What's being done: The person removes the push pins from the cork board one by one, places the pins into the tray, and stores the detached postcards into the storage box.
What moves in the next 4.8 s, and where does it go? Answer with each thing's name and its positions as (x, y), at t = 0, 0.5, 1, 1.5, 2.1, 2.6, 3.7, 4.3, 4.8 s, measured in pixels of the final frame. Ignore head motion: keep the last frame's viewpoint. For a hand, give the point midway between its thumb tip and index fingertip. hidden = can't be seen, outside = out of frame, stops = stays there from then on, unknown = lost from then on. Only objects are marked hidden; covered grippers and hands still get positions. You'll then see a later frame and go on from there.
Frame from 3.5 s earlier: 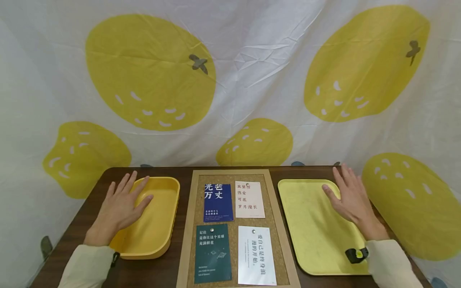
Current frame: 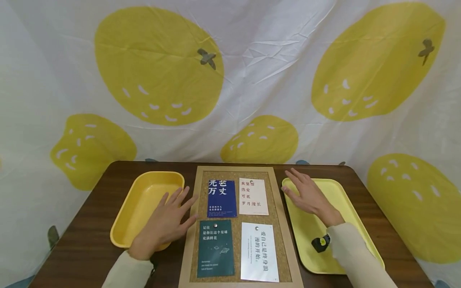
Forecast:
left hand: (203, 202) (215, 207) (222, 211) (227, 212) unknown
right hand: (284, 178) (272, 180) (261, 181) (253, 182) (246, 181) (240, 182) (226, 184) (223, 183) (223, 181)

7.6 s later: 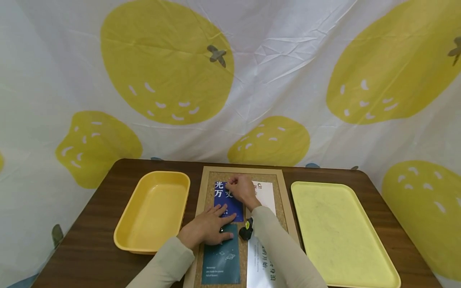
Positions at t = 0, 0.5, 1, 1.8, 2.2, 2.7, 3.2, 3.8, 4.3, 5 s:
small metal push pin: (228, 183) (228, 183) (228, 183) (230, 180) (235, 181) (242, 179) (249, 180) (261, 182) (273, 185) (294, 191)
right hand: (231, 183) (231, 183) (231, 181) (234, 179) (237, 179) (244, 178) (251, 180) (263, 180) (274, 183) (293, 190)

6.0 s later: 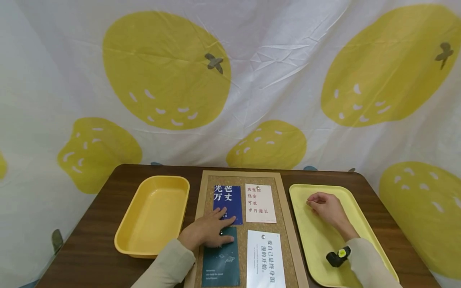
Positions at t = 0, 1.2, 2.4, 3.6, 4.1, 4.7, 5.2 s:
right hand: (306, 198) (309, 201) (307, 201) (302, 192) (293, 191) (278, 191) unknown

